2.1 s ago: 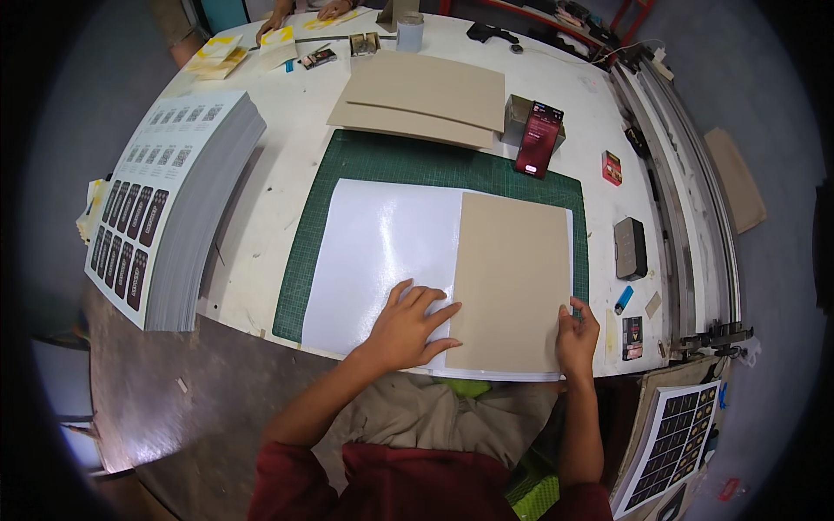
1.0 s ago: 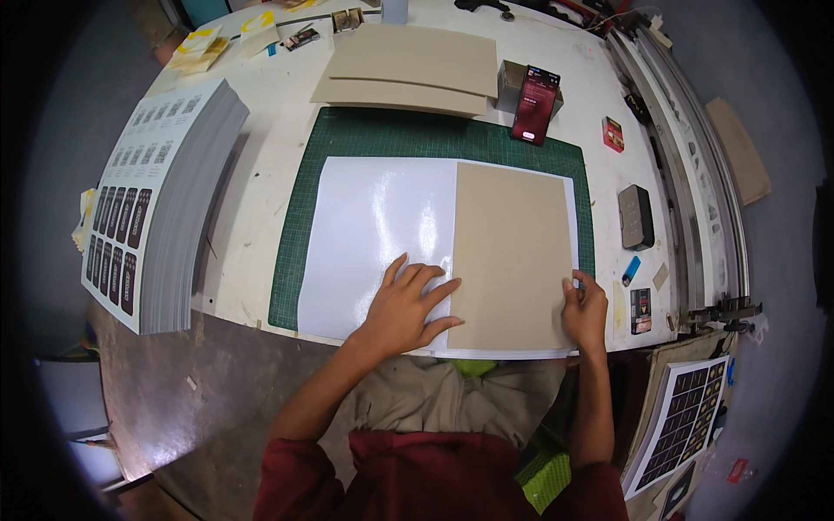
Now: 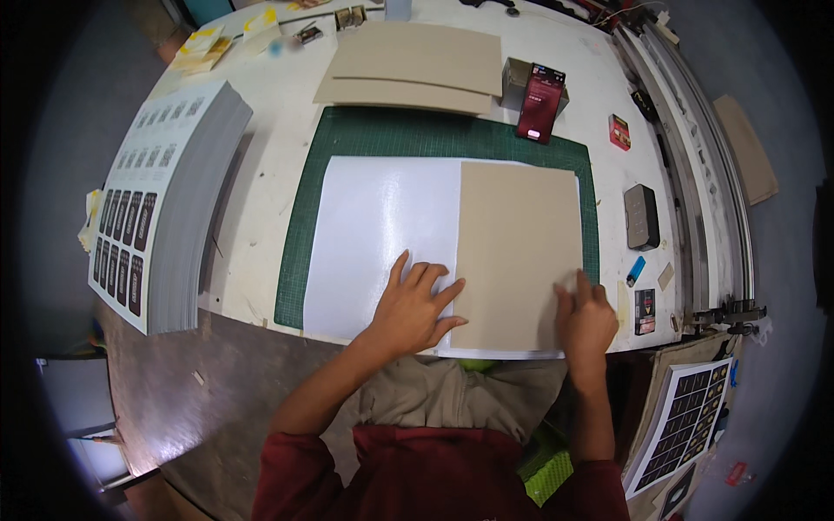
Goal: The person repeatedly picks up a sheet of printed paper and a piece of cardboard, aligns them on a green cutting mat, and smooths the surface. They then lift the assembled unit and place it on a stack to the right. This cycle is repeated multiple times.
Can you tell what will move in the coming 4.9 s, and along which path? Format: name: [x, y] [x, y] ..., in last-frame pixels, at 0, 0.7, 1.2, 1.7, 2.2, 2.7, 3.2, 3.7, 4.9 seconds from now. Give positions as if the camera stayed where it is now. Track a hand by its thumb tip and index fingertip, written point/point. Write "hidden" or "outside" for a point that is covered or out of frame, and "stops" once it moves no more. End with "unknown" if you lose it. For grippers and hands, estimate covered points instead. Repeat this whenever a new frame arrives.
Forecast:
printed sheet with glossy white back: [440, 254] [440, 254] [449, 254] [520, 253] [507, 264] stops
tan cardboard piece: [519, 257] [535, 240] [535, 240] hidden hidden hidden hidden hidden hidden
left hand: [462, 321]/[460, 284] [392, 353]/[352, 321] [474, 309]/[449, 259] [516, 307]/[485, 238] [565, 260]/[559, 214] [568, 312]/[560, 259] [521, 288]/[520, 231] [487, 245]/[456, 190] [492, 279]/[486, 236]
right hand: [560, 293]/[581, 276] [504, 316]/[514, 291] [524, 315]/[524, 292] [529, 337]/[539, 306] [516, 343]/[527, 312] [522, 338]/[529, 315] [608, 398]/[631, 380] [678, 459]/[670, 479] [683, 462]/[676, 477]

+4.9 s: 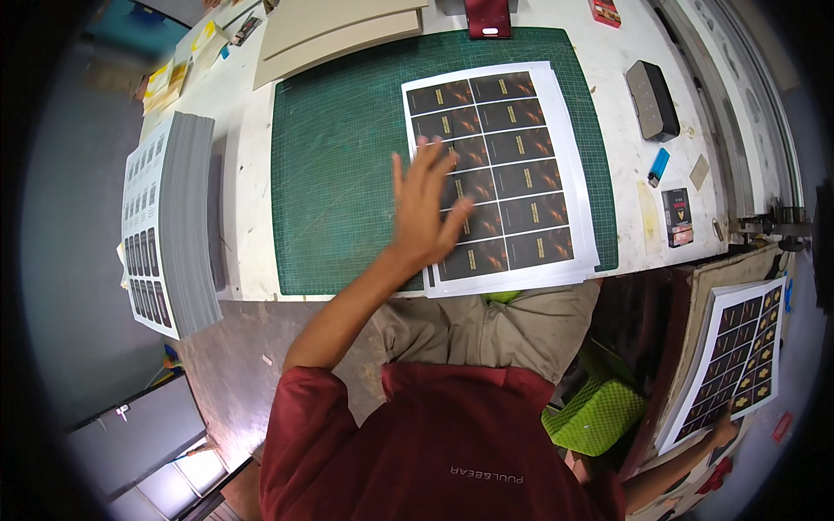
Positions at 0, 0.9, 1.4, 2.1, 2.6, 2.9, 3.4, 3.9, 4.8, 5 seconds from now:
printed sheet with glossy white back: [727, 365] hidden hidden [735, 103] [630, 71] [312, 108] [445, 195] [418, 189] stops
tan cardboard piece: [341, 18] [341, 18] [341, 18] [341, 18] [341, 18] [341, 18] [341, 18] [345, 1] [510, 50] [558, 118]
left hand: [474, 201]/[455, 154] [533, 93]/[512, 53] [713, 114]/[718, 84] [713, 86]/[702, 87] outside [130, 239]/[171, 133] [325, 223]/[323, 200] [324, 216]/[313, 185] [303, 200]/[288, 185] [331, 206]/[310, 185]

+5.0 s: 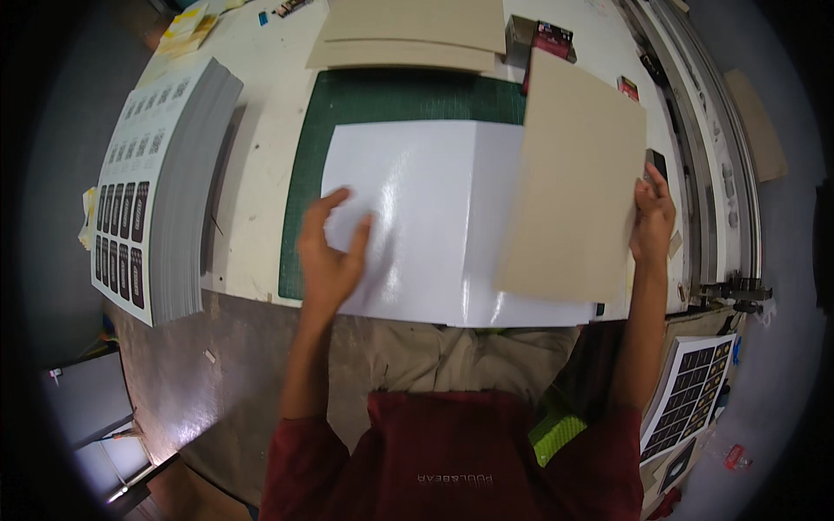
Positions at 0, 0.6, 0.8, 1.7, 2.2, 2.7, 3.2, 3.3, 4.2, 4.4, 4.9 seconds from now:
printed sheet with glossy white back: [463, 221] [463, 221] [463, 221] [463, 221] [463, 221] [463, 221] [510, 247] [531, 228] [525, 220] stops
tan cardboard piece: [576, 182] [533, 220] [533, 219] [531, 222] [527, 224] [527, 223] [527, 223] hidden hidden hidden hidden
left hand: [365, 220]/[346, 193] [476, 292]/[464, 250] [475, 292]/[464, 251] [477, 293]/[473, 257] [475, 291]/[472, 257] [409, 318]/[375, 282] [506, 251]/[475, 187] [513, 259]/[488, 195] [615, 229]/[605, 185] [598, 290]/[599, 247] [491, 204]/[447, 173]
right hand: [638, 182]/[643, 165] [594, 202]/[598, 185] [593, 201]/[599, 185] [591, 203]/[595, 187] [587, 217]/[596, 204] [536, 261]/[542, 241] [617, 247]/[615, 228] [680, 272]/[686, 254] [536, 311]/[548, 282] [536, 313]/[544, 292] [565, 208]/[597, 181]

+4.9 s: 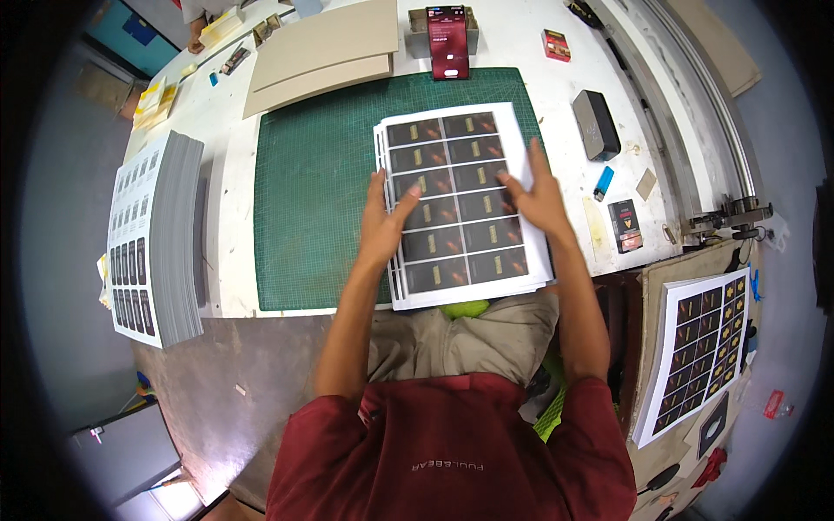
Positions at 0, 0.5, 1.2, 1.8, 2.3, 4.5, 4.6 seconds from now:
printed sheet with glossy white back: [697, 352] [703, 334] [761, 359] [794, 169] [700, 114] [394, 211] [394, 211]
left hand: [416, 189]/[382, 172] [396, 212]/[371, 179] [444, 173]/[431, 128] [703, 146]/[691, 132] [680, 111]/[674, 111] [279, 217]/[252, 203] [280, 217]/[253, 202]
right hand: [502, 175]/[536, 139] [719, 331]/[736, 350] [764, 424]/[763, 423] [812, 207]/[815, 210] [780, 168]/[777, 190] [363, 78]/[360, 64] [362, 82]/[360, 68]

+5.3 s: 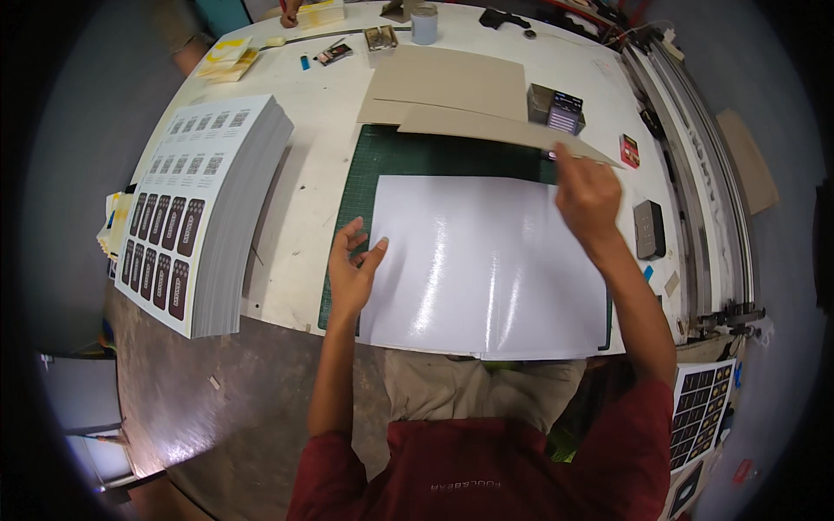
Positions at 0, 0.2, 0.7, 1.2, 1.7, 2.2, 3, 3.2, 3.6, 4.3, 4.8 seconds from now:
printed sheet with glossy white back: [485, 267] [485, 267] [485, 267] [485, 267] [485, 267] [485, 267] [485, 267] [485, 267] [485, 267] [541, 272] [536, 272]
tan cardboard piece: [508, 134] [585, 228] [558, 258] [549, 261] [548, 264] [547, 264] [546, 267] [545, 268] [545, 268] hidden hidden
left hand: [385, 242]/[362, 220] [400, 242]/[381, 221] [500, 315]/[494, 279] [502, 327]/[498, 288] [501, 328]/[498, 292] [501, 328]/[499, 294] [500, 326]/[499, 293] [491, 327]/[493, 298] [445, 372]/[437, 358] [532, 300]/[523, 243] [585, 241]/[571, 187]
right hand: [565, 164]/[562, 151] [665, 217]/[675, 192] [607, 237]/[612, 220] [595, 241]/[601, 225] [593, 244]/[600, 228] [592, 245]/[598, 229] [572, 282]/[578, 263] [542, 315]/[549, 289] [536, 319]/[545, 291] [654, 328]/[667, 310] [558, 348]/[567, 320]

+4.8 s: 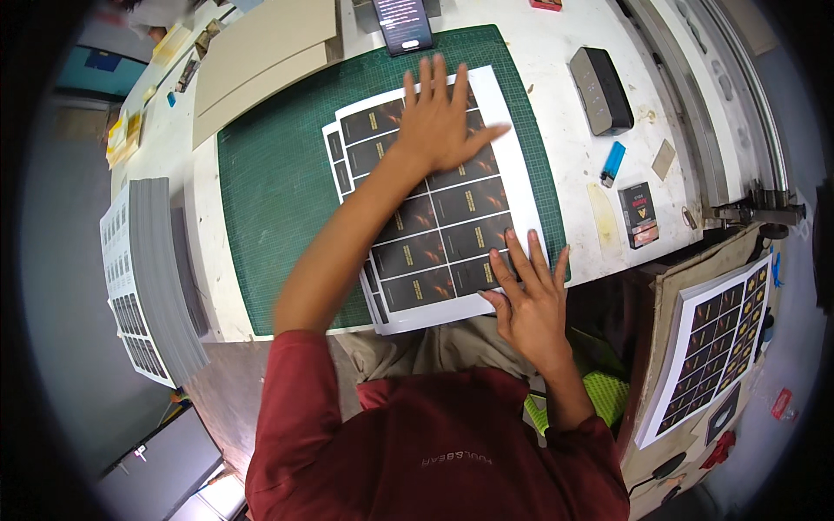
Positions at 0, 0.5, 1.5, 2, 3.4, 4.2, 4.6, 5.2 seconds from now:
printed sheet with glossy white back: [708, 348] [708, 348] [704, 342] [733, 367] [762, 98] [622, 74] [200, 111] [381, 219]
left hand: [499, 136]/[455, 72] [512, 327]/[521, 265] [418, 121]/[403, 87] [445, 119]/[445, 75] [734, 101]/[714, 96] [335, 28]/[391, 11] [177, 325]/[116, 258] [271, 266]/[245, 234]
right hand: [490, 294]/[494, 255] [513, 301]/[521, 279] [725, 382]/[722, 398] [744, 413]/[746, 417] [806, 146]/[801, 146] [732, 165]/[747, 143] unknown

